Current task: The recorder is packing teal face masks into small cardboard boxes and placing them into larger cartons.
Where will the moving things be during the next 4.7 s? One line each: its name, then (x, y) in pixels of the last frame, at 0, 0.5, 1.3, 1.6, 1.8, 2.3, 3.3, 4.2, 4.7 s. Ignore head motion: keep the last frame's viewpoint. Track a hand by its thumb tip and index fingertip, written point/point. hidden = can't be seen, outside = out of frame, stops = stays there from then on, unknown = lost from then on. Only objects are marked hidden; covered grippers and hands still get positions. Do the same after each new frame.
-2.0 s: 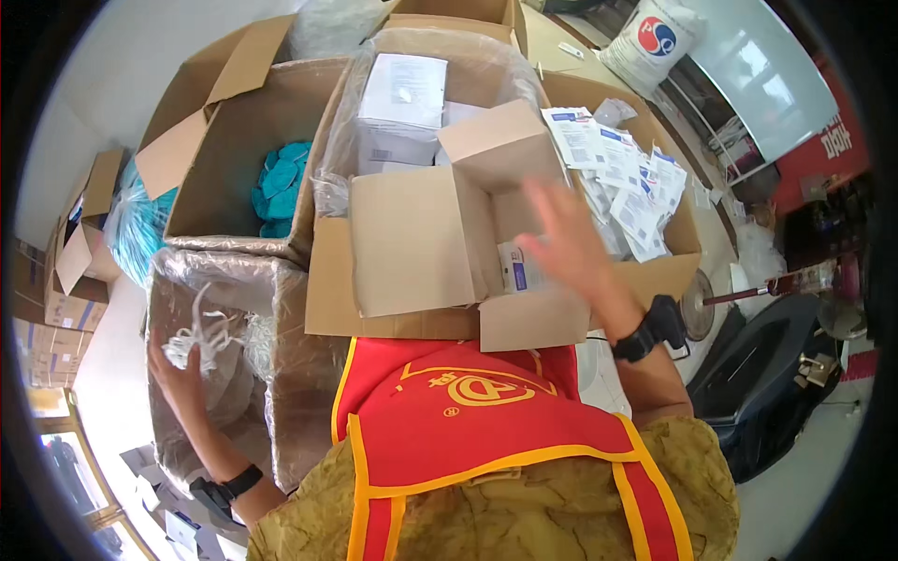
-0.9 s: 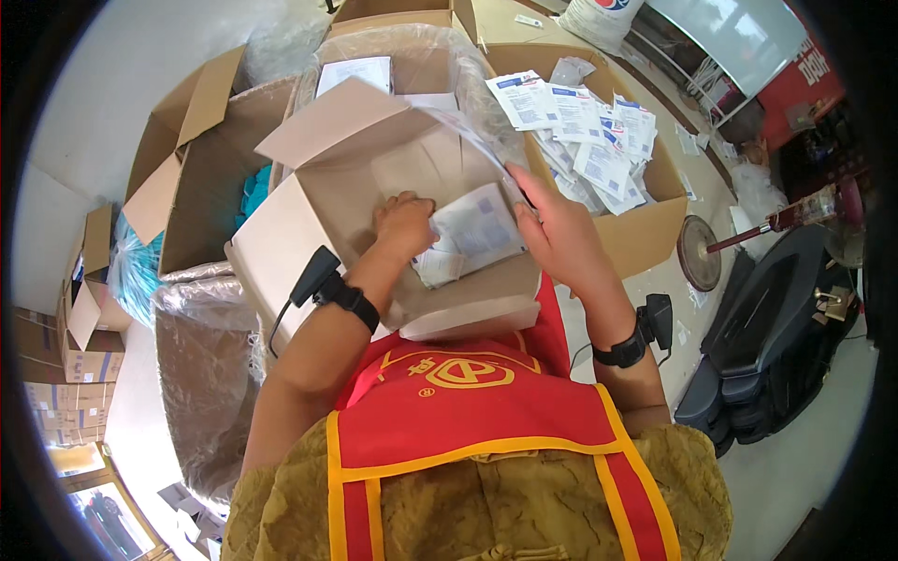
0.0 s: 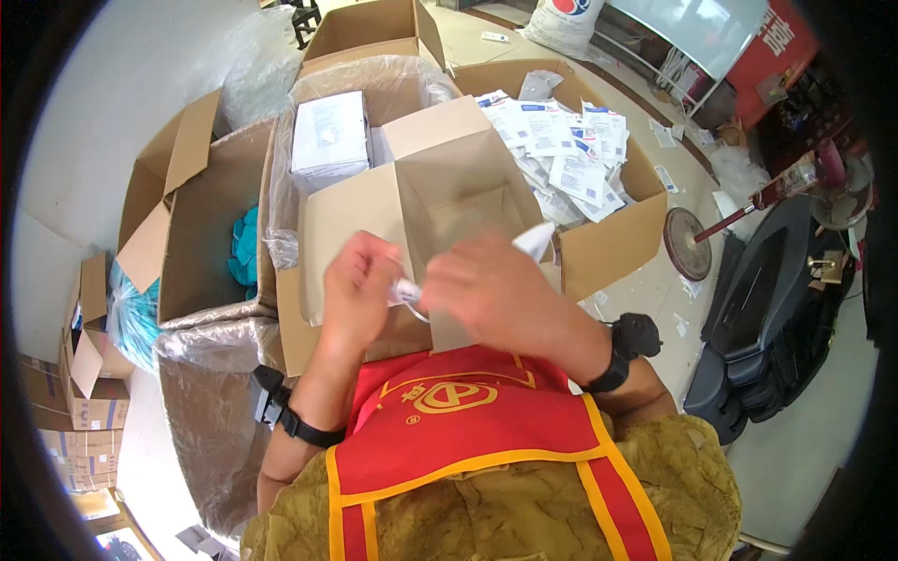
white printed mask pouch: (470, 273) (457, 292) (623, 127) (582, 151) stops
teal face mask: hidden hidden (392, 254) (400, 191) (411, 169) (245, 234) (325, 432) (310, 321) (331, 258)
white elastic mask straps: hidden hidden (386, 284) (463, 237) (431, 241) (331, 282) (442, 450) (374, 351) (365, 320)
left hand: (392, 242)/(389, 256) (401, 288)/(404, 269) (346, 254)/(335, 246) (332, 213)/(321, 206) (330, 197)/(324, 189) (294, 232)/(310, 218) (361, 473)/(380, 450) (388, 357)/(389, 354) (350, 340)/(339, 303)
right hand: (440, 301)/(444, 290) (465, 262)/(468, 255) (652, 104)/(647, 100) (529, 169)/(508, 130) (420, 257)/(398, 242) (377, 325)/(386, 336) (542, 454)/(542, 443) (382, 286)/(369, 303) (386, 236)/(392, 254)

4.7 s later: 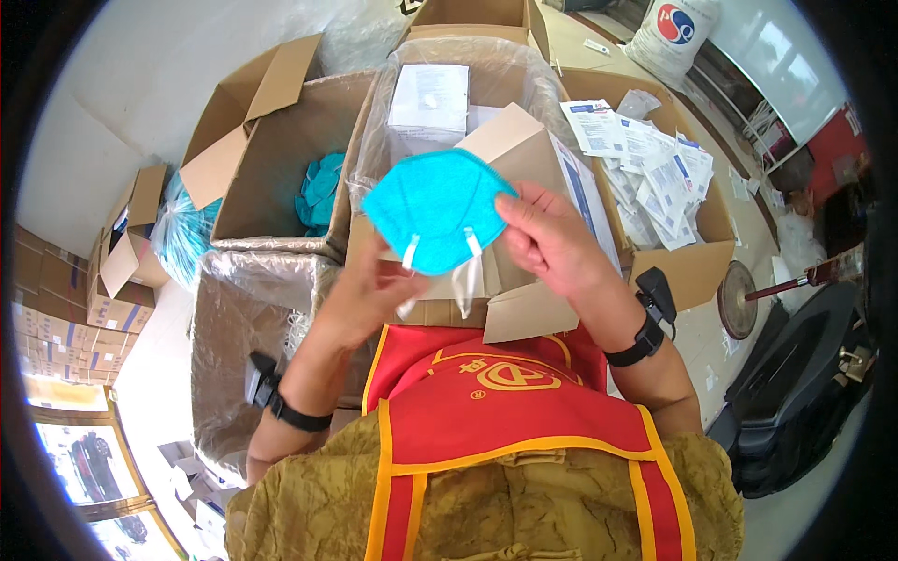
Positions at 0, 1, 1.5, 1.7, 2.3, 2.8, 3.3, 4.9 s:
white and blue cardboard mask box: (530, 189) (530, 189) (530, 189) (530, 189) (530, 189) (530, 189) (594, 237) (264, 221)
teal face mask: (439, 209) (433, 248) (464, 372) (326, 303) hidden hidden hidden hidden
white elastic mask straps: (456, 278) (451, 271) (515, 393) (596, 326) (363, 291) (248, 321) hidden hidden
left hand: (431, 295)/(425, 257) (417, 275)/(403, 275) (404, 418)/(388, 415) (306, 353)/(292, 353) (401, 327)/(399, 283) (245, 329)/(234, 307) (563, 294)/(557, 253) (324, 259)/(325, 238)
right hand: (501, 202)/(499, 222) (449, 299)/(425, 286) (523, 401)/(540, 386) (605, 345)/(620, 337) (359, 307)/(354, 311) (583, 308)/(564, 302) (663, 335)/(655, 330) (430, 258)/(380, 247)

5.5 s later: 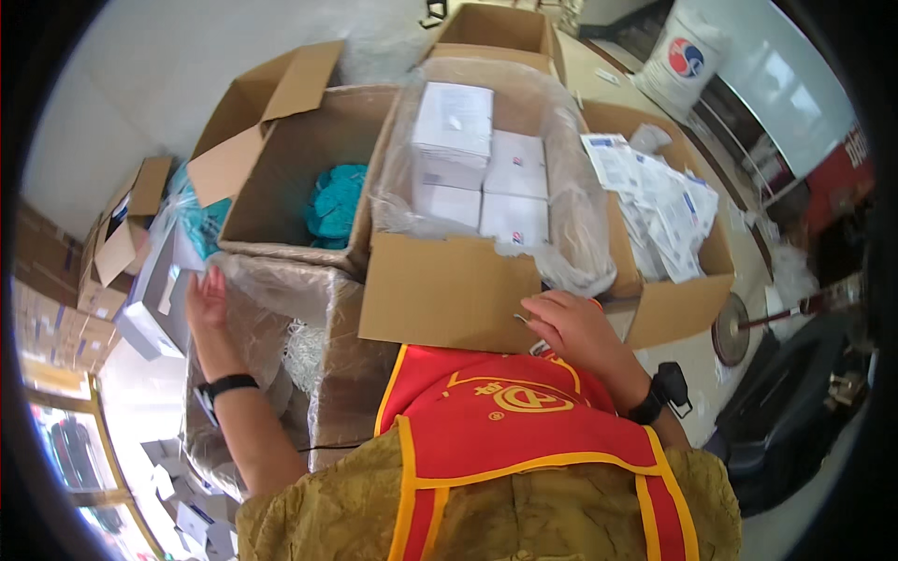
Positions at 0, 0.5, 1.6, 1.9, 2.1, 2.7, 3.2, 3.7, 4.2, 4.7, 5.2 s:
white and blue cardboard mask box: (453, 132) (453, 132) (468, 123) (501, 108) (542, 123) (605, 285) (582, 274) (577, 273) (580, 267) (588, 260) (588, 268)
white printed paper slip: (463, 115) (463, 115) (471, 119) (507, 98) (551, 96) (559, 149) stops
left hand: (190, 274)/(202, 271) (433, 259)/(432, 262) (434, 144)/(415, 149) (468, 124)/(454, 118) (519, 141)/(494, 114) (522, 351)/(508, 309) (585, 302)/(591, 270) (589, 281)/(596, 262) (605, 291)/(614, 285) (624, 305)/(618, 297) (622, 334)/(612, 322)
right hand: (535, 327)/(531, 306) (517, 207)/(522, 199) (485, 147)/(488, 152) (528, 133)/(521, 141) (590, 152)/(576, 160) (624, 338)/(617, 315) (614, 319)/(604, 310) (611, 278)/(606, 284) (611, 276)/(607, 279) (606, 283)/(598, 286) (612, 252)/(603, 266)

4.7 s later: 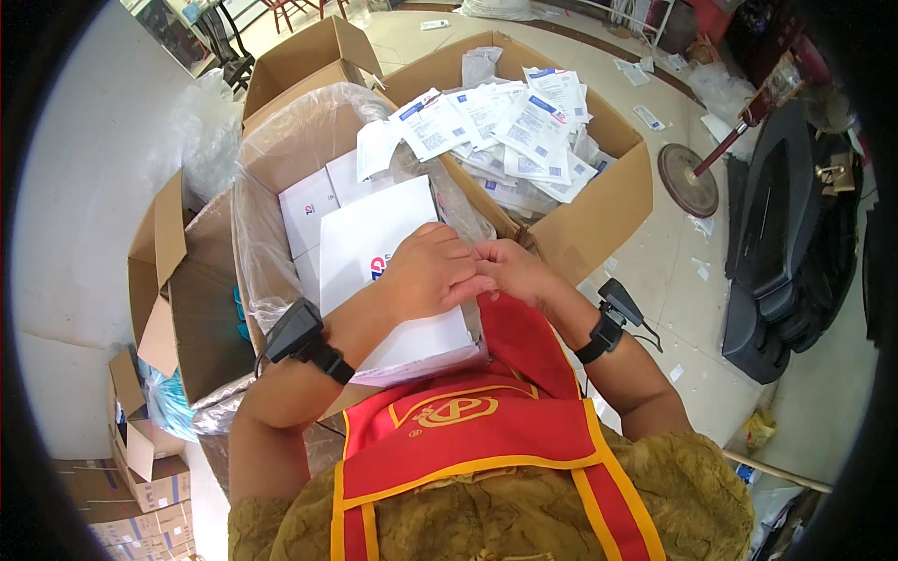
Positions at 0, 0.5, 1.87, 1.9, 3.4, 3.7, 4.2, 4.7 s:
white and blue cardboard mask box: (400, 280) (404, 288) (409, 293) (409, 292) (442, 285) (452, 278) (473, 276) (466, 245)
left hand: (484, 289)/(474, 282) (502, 317)/(481, 314) (441, 260)/(453, 253) (442, 260)/(456, 252) (379, 300)/(367, 284) (392, 287)/(394, 272) (410, 307)/(400, 277) (401, 276)/(392, 245)
right hand: (466, 267)/(460, 274) (449, 233)/(454, 249) (464, 261)/(462, 260) (468, 261)/(465, 260) (497, 236)/(495, 233) (501, 230)/(488, 224) (491, 255)/(475, 239) (479, 182)/(456, 142)

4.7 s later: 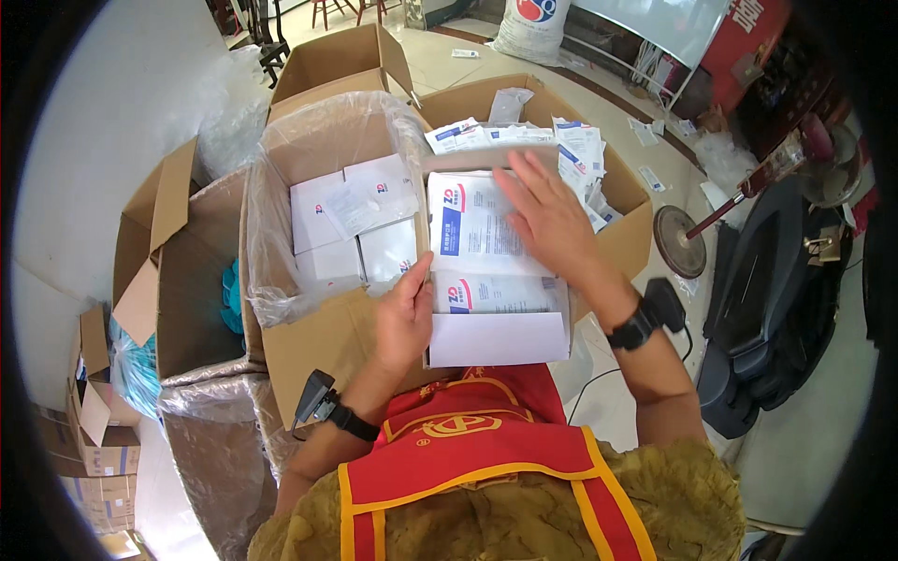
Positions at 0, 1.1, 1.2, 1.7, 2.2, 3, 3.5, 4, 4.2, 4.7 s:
white and blue cardboard mask box: (495, 269) (515, 283) (517, 285) (524, 286) (538, 319) (541, 283) (494, 289) (454, 282) (455, 275) (461, 266)
left hand: (425, 288)/(423, 257) (453, 288)/(444, 260) (450, 279)/(440, 255) (456, 274)/(449, 252) (467, 271)/(461, 249) (470, 268)/(472, 244) (420, 266)/(418, 236) (385, 287)/(382, 259) (392, 289)/(388, 262) (402, 298)/(392, 271)
right hand: (518, 215)/(507, 175) (498, 181)/(508, 185) (493, 186)/(507, 191) (517, 321)/(513, 290) (526, 421)/(526, 416) (535, 344)/(518, 317) (536, 341)/(531, 291) (513, 283)/(506, 259) (514, 284)/(508, 259) (516, 275)/(505, 260)

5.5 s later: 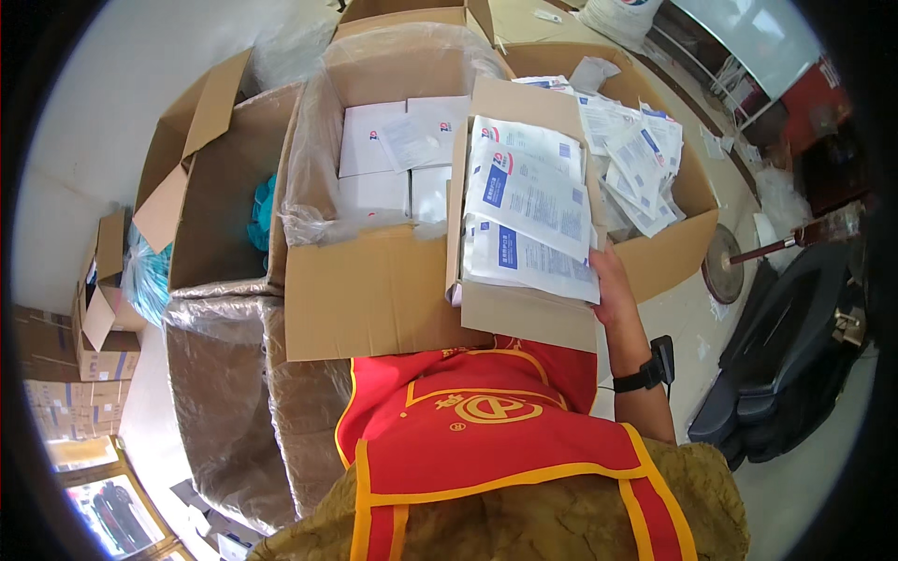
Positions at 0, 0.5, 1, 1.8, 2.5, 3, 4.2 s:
white printed mask pouch: (529, 199) (529, 199) (529, 199) (529, 199) (535, 210) (537, 272) (460, 342)
left hand: (369, 294)/(367, 300) (350, 255)/(347, 263) (356, 291)/(353, 299) (363, 317)/(357, 325) (495, 287)/(494, 264) (470, 242)/(468, 232) (362, 233)/(361, 244)
right hand: (586, 249)/(577, 229) (588, 247)/(579, 229) (590, 244)/(580, 227) (606, 200)/(608, 170) (530, 193)/(536, 156) (528, 240)/(527, 226) (482, 383)/(480, 379)

